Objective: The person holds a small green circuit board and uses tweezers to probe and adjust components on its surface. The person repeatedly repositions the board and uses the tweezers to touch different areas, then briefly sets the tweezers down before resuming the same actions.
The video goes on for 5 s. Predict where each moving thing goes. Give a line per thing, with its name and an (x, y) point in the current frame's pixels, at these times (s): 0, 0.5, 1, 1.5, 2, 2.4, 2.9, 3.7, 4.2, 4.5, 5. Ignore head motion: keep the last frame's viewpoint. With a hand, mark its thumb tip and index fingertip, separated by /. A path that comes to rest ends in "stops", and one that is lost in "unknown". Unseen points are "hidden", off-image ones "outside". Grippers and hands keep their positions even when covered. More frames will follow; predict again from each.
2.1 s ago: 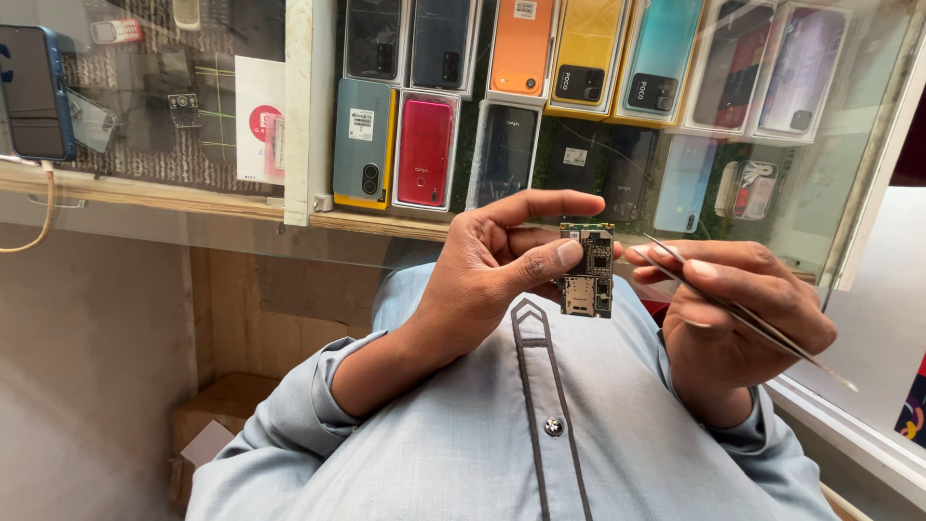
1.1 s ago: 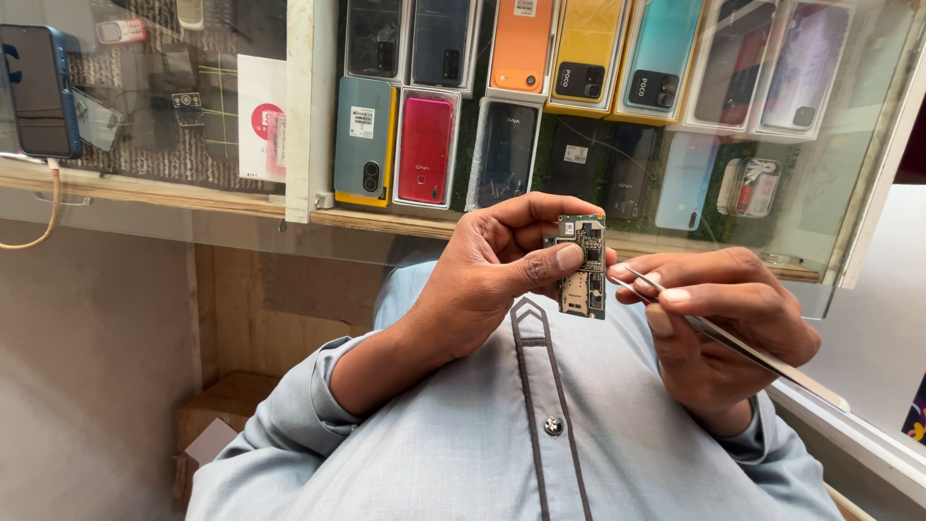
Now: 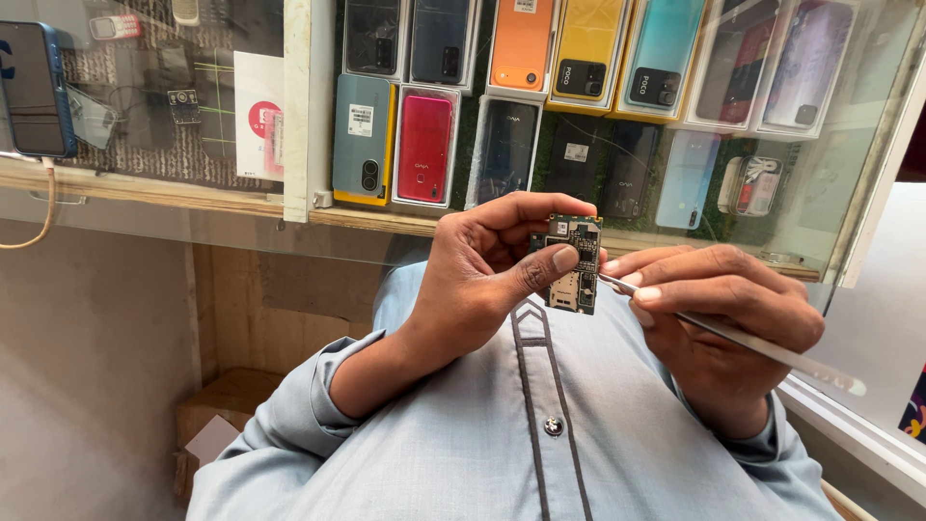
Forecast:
small green circuit board: (572, 265) (569, 256) (565, 251) (559, 249) (556, 244) (551, 237) (555, 237) (560, 248) (561, 242) (566, 240) (570, 243)
metal tweezers: (729, 331) (719, 293) (720, 304) (701, 275) (695, 265) (692, 293) (688, 272) (705, 288) (690, 297) (685, 299) (671, 311)
left hand: (573, 260)/(587, 209) (571, 245)/(585, 204) (569, 246)/(579, 202) (563, 241)/(574, 201) (557, 234)/(568, 196) (558, 232)/(560, 192) (559, 228)/(563, 187) (565, 236)/(576, 200) (559, 226)/(572, 195) (559, 224)/(575, 194) (555, 223)/(580, 202)
right hand: (631, 299)/(644, 289) (632, 273)/(640, 271) (620, 274)/(634, 269) (618, 263)/(625, 259) (615, 260)/(619, 254) (607, 254)/(615, 255) (608, 254)/(618, 250) (600, 266)/(609, 266) (599, 257)/(607, 264) stops

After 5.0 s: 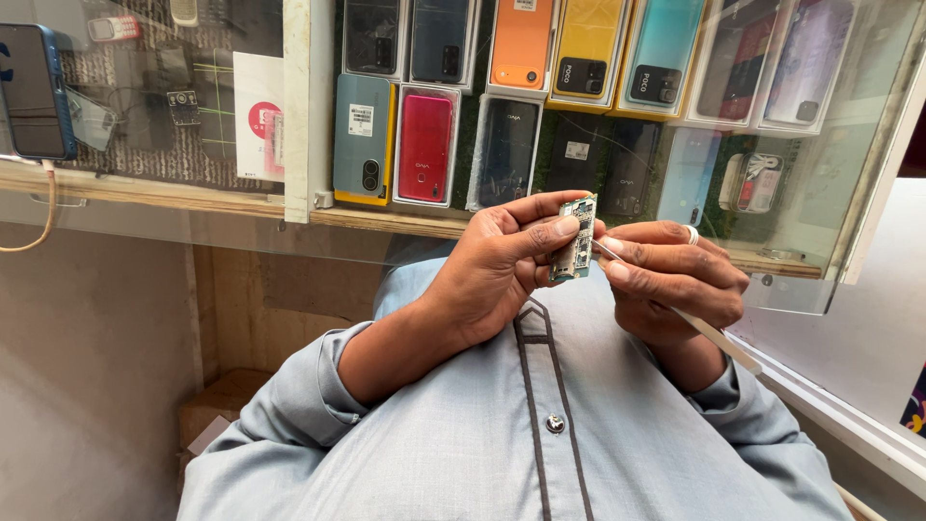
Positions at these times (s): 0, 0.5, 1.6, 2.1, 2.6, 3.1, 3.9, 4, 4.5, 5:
metal tweezers: (677, 308) (666, 319) (761, 277) (647, 256) (615, 265) (615, 260) (643, 250) (639, 248) (637, 242) (649, 213)
left hand: (563, 219)/(586, 198) (565, 219)/(587, 192) (578, 235)/(571, 189) (581, 239)/(578, 197) (600, 267)/(597, 211) (583, 254)/(596, 208) (583, 239)/(582, 194) (584, 239)/(582, 194) (587, 243)/(586, 200) (591, 244)/(591, 212)
right hand: (601, 252)/(611, 261) (606, 260)/(613, 269) (718, 255)/(672, 238) (607, 238)/(614, 233) (584, 238)/(610, 241) (585, 231)/(611, 241) (604, 240)/(609, 236) (605, 238)/(608, 234) (604, 239)/(607, 236) (614, 236)/(605, 232)

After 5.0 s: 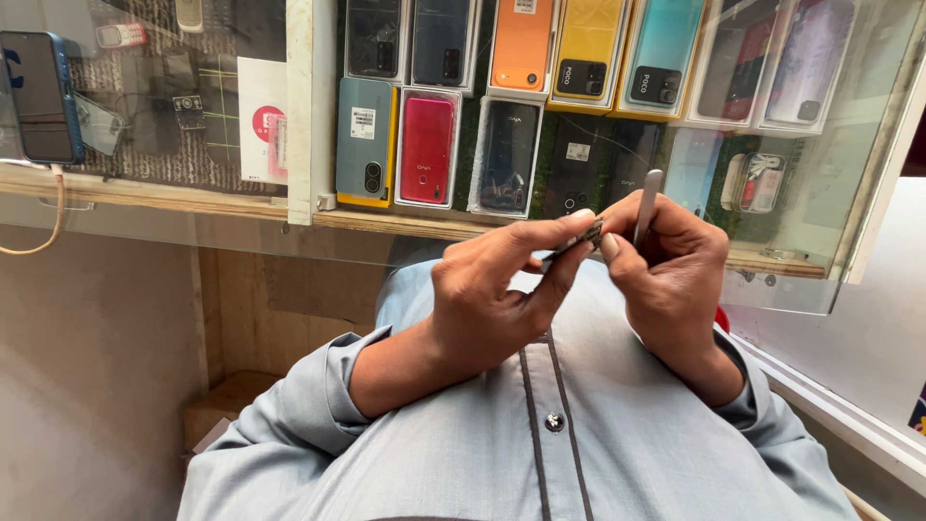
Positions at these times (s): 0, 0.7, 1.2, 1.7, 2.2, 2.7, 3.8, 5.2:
small green circuit board: (577, 240) (575, 238) (571, 233) stops
metal tweezers: (645, 214) (645, 221) (649, 218) (640, 244) (650, 236) (625, 248) (641, 240) (635, 259)
left hand: (588, 247)/(587, 215) (583, 244)/(582, 212) (577, 237)/(575, 205) (579, 237)/(574, 204) (573, 228)/(563, 198) (579, 229)/(569, 198) (564, 226)/(555, 196) (564, 225)/(549, 205)
right hand: (611, 237)/(602, 234) (604, 234)/(604, 227) (604, 229)/(598, 229) (599, 227)/(610, 232) (603, 227)/(601, 226) (590, 225)/(618, 230) (596, 254)/(607, 235) (601, 237)/(612, 235)

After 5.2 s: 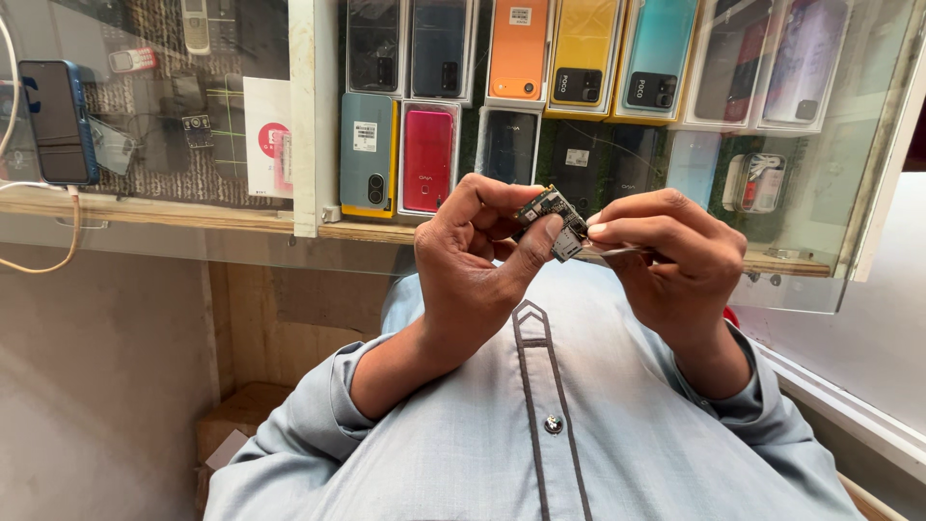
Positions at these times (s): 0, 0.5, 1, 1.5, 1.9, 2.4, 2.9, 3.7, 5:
small green circuit board: (556, 223) (551, 226) (548, 227) (551, 234) (550, 236) (545, 235) (549, 229) (549, 230) (535, 223)
metal tweezers: (625, 252) (599, 259) (615, 262) (649, 243) (608, 273) (582, 276) (656, 243) (594, 266) (651, 196)
left hand: (553, 219)/(538, 200) (564, 228)/(557, 213) (551, 222)/(540, 216) (556, 233)/(543, 223) (557, 236)/(545, 226) (553, 234)/(537, 227) (548, 231)/(531, 228) (551, 229)/(531, 230) (529, 213)/(510, 218)
right hand: (592, 231)/(601, 229) (579, 227)/(595, 226) (586, 227)/(600, 221) (590, 238)/(599, 225) (587, 236)/(599, 234) (563, 237)/(590, 231) (581, 239)/(600, 217) (579, 215)/(600, 214) (585, 220)/(586, 205)

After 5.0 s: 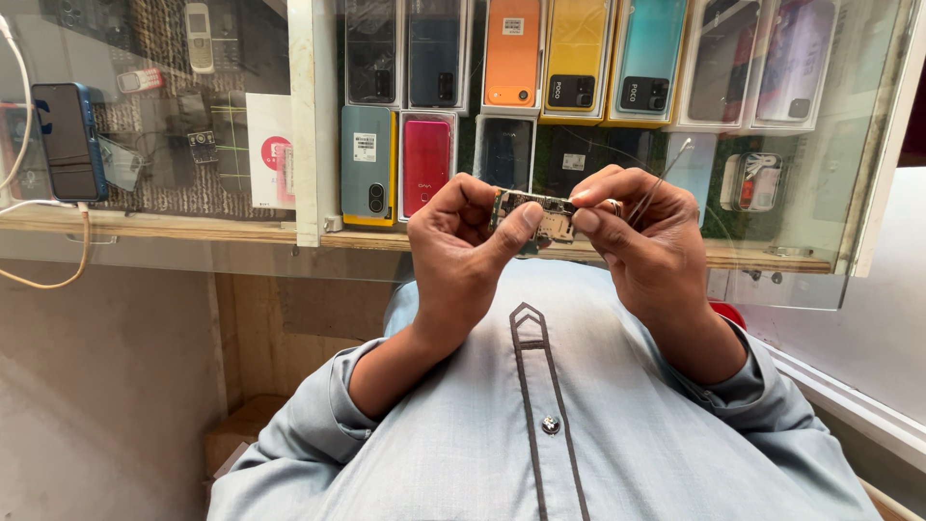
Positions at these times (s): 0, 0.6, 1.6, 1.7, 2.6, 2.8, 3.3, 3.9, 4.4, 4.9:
small green circuit board: (535, 219) (537, 217) (549, 220) (546, 221) (547, 212) (543, 212) (550, 216) (558, 221) (560, 220) (532, 209)
metal tweezers: (651, 191) (694, 209) (608, 260) (597, 264) (578, 260) (626, 256) (608, 270) (575, 278) (575, 278) (575, 330)
left hand: (529, 208)/(510, 213) (528, 207)/(507, 214) (559, 226)/(544, 202) (557, 227)/(550, 193) (555, 217)/(549, 191) (552, 217)/(549, 190) (561, 226)/(558, 197) (561, 231)/(553, 204) (560, 233)/(551, 202) (542, 203)/(534, 177)
right hand: (585, 215)/(586, 201) (641, 227)/(638, 242) (575, 208)/(597, 206) (573, 210)/(596, 207) (565, 205)/(585, 214) (571, 214)/(592, 199) (574, 214)/(591, 201) (566, 211)/(589, 213) (561, 210)/(587, 219) (551, 262)/(567, 261)

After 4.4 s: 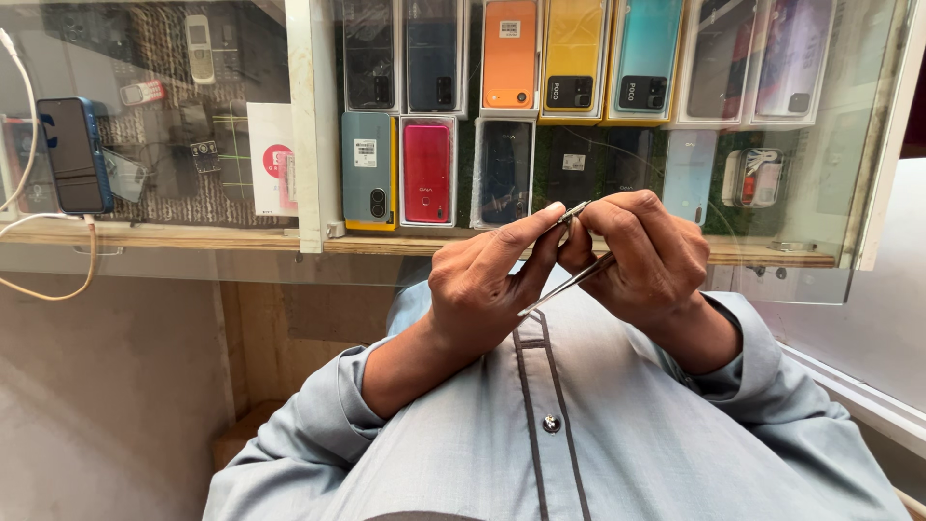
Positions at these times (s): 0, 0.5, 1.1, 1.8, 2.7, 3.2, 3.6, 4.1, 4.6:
small green circuit board: (564, 220) (535, 209) (546, 211) (555, 220) (570, 220) (571, 223) (564, 230) (576, 217) (565, 212)
metal tweezers: (579, 278) (580, 332) (672, 255) (676, 272) (596, 277) (605, 283) (629, 264) (606, 280) (592, 271)
left hand: (564, 233)/(555, 202) (545, 202)/(538, 176) (550, 216)/(554, 184) (553, 228)/(560, 196) (572, 227)/(572, 195) (572, 221)/(582, 202) (564, 222)/(578, 205) (570, 219)/(579, 197) (567, 215)/(571, 187)
right hand: (564, 209)/(591, 218) (555, 262)/(572, 262) (618, 210)/(636, 217) (611, 220)/(635, 199) (582, 208)/(605, 210) (579, 223)/(601, 216) (589, 218)/(609, 213) (593, 209)/(610, 213) (579, 209)/(599, 209)

